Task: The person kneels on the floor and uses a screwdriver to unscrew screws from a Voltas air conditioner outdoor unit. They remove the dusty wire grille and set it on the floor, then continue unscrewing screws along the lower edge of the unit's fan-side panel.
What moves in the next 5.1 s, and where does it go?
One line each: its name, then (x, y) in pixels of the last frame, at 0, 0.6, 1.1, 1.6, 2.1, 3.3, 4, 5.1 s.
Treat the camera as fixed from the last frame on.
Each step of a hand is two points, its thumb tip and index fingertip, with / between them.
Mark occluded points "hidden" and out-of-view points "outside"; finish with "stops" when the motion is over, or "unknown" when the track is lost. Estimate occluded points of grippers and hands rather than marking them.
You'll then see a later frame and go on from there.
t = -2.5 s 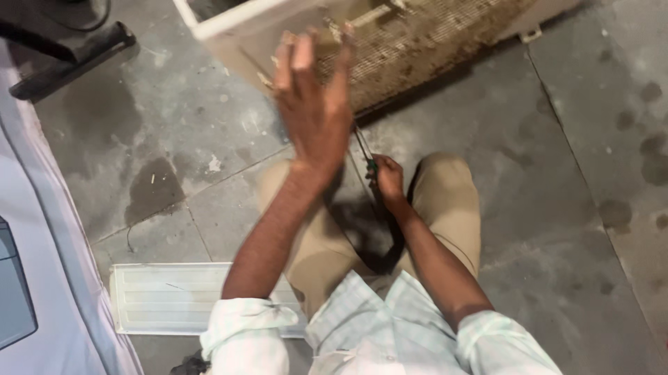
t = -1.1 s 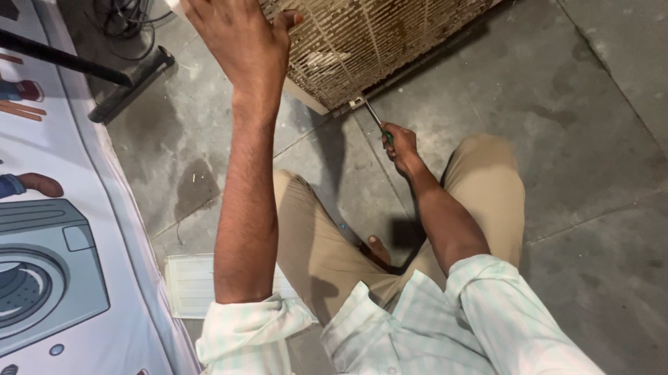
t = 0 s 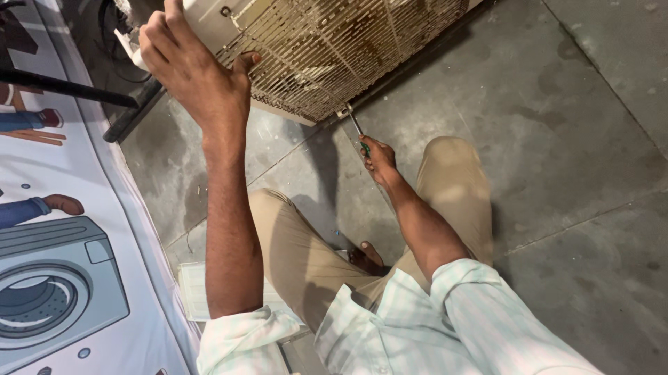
green-handled screwdriver: (360, 135) (345, 118) (336, 104) (334, 97) (326, 111) (317, 113) (326, 109) (326, 108)
left hand: (260, 58)/(173, 4) (316, 113)/(297, 105) (329, 84)/(335, 80) (319, 61)/(319, 57) (311, 76)/(316, 76) (308, 79)/(309, 76) (309, 77)/(306, 71) (310, 78)/(304, 73)
right hand: (354, 126)/(353, 129) (342, 113)/(338, 112) (334, 94)/(332, 97) (327, 83)/(319, 87) (323, 102)/(319, 103) (319, 106)/(320, 114) stops

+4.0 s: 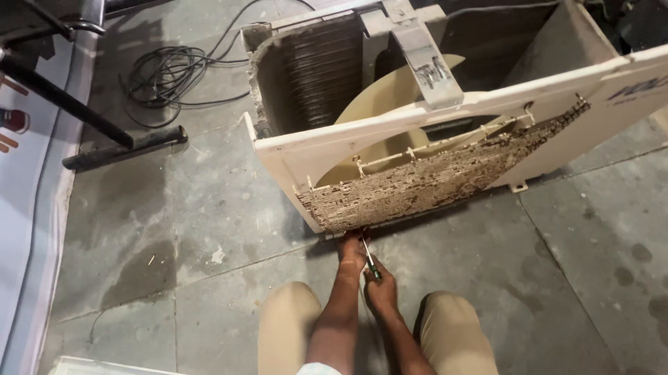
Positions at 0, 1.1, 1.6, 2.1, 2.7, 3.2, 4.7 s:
right hand: (371, 262)/(367, 263) (367, 263)/(364, 262) (363, 267)/(361, 255) (368, 254)/(373, 244) (375, 256)/(366, 260) stops

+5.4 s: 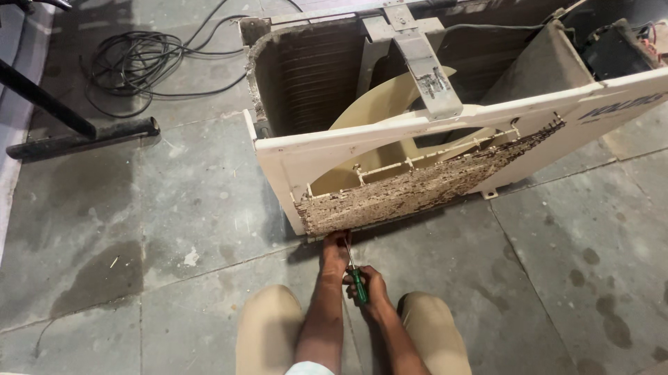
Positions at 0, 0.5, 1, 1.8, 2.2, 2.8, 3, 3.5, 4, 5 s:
green-handled screwdriver: (353, 271) (352, 263) (351, 266) (355, 276) (374, 284) (376, 293) (380, 293) (390, 311) (400, 315) (514, 296)
dusty wire fan grille: (412, 187) (412, 187) (412, 191) (412, 193) (381, 190) stops
left hand: (344, 225)/(339, 220) (333, 228)/(333, 226) (318, 231)/(329, 223) (333, 234)/(336, 229) (342, 243)/(340, 234) (353, 236)/(342, 231) (353, 233)/(340, 228) (377, 314)/(395, 312) outside (484, 273)/(474, 272)
right hand: (361, 267)/(347, 268) (349, 271)/(354, 263) (349, 275)/(354, 267) (350, 280)/(356, 270) (370, 291)/(369, 287) (371, 296)/(368, 293) (374, 294)/(371, 290) (381, 309)/(381, 317) (397, 327)/(395, 320) (518, 295)/(509, 293)

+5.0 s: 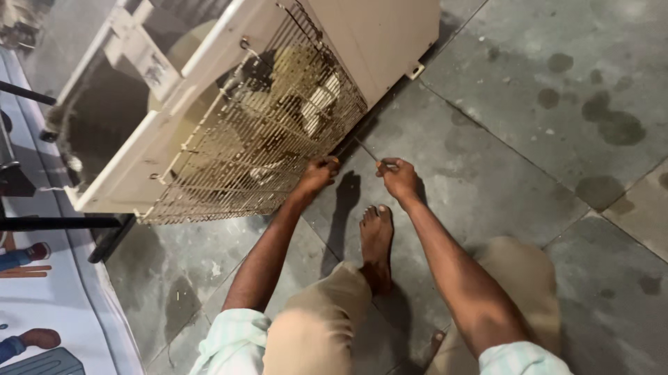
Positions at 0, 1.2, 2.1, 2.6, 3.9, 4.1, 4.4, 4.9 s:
green-handled screwdriver: (375, 158) (370, 134) stops
left hand: (343, 154)/(346, 156) (348, 113)/(347, 110) (346, 110)/(346, 106) (346, 110)/(345, 107) (349, 106)/(352, 104) stops
right hand: (372, 156)/(375, 157) (366, 133)/(369, 130) (365, 128)/(367, 127) (367, 124)/(361, 130) (369, 135)/(370, 129) (370, 135)/(371, 128) (370, 135)/(366, 136) (368, 136)/(370, 131)

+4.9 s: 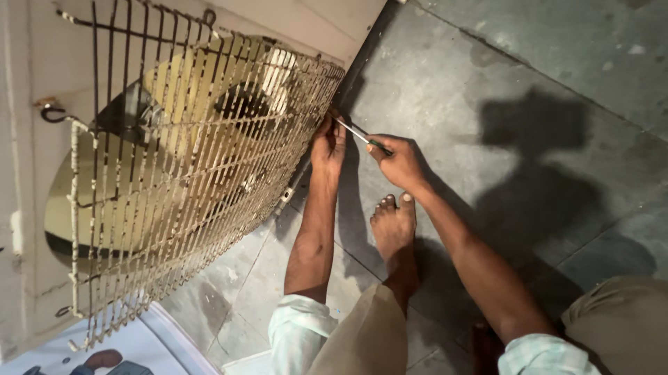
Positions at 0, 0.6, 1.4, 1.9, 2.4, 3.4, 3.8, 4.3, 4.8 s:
green-handled screwdriver: (365, 139) (366, 140) (364, 137) (363, 135) (349, 125) (346, 126) (353, 125) (344, 119) (350, 117)
dusty wire fan grille: (196, 158) (196, 158) (196, 158) (196, 158) (195, 160) (196, 175) stops
left hand: (326, 100)/(325, 92) (327, 99)/(325, 90) (327, 100)/(327, 88) (328, 100)/(322, 84) (321, 85)/(320, 71) (317, 89)/(318, 83) (315, 85)/(315, 76) stops
right hand: (363, 143)/(364, 132) (367, 134)/(357, 141) (361, 138)/(352, 135) (354, 136)/(339, 137) (348, 131)/(339, 118) (350, 133)/(339, 122) (347, 120)/(340, 124) (344, 124)/(343, 120) (356, 125)/(352, 119)

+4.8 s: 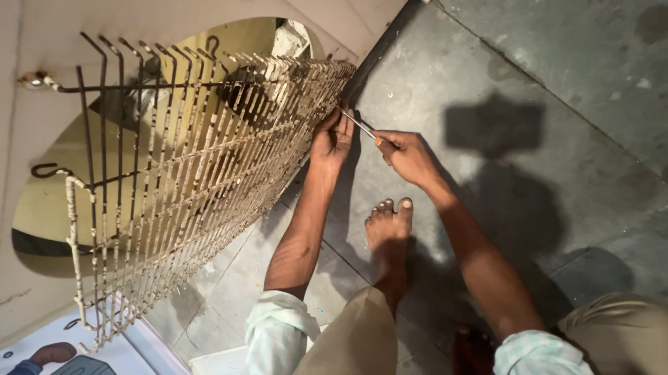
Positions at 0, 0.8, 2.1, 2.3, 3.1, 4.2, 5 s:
green-handled screwdriver: (371, 133) (369, 129) (354, 117) (347, 103) (350, 95) (378, 134) (411, 150)
dusty wire fan grille: (198, 179) (191, 168) (151, 143) (132, 134) (160, 155) (192, 179) (246, 214)
left hand: (337, 99)/(334, 88) (332, 86)/(327, 75) (310, 66)/(316, 59) (304, 62)/(308, 56) (308, 53)/(310, 45) (342, 94)/(344, 83) (373, 106)/(371, 97)
right hand: (376, 143)/(371, 135) (377, 125)/(356, 129) (355, 107)/(339, 113) (348, 113)/(350, 102) (348, 104)/(341, 92) (376, 148)/(373, 139) (410, 162)/(415, 147)

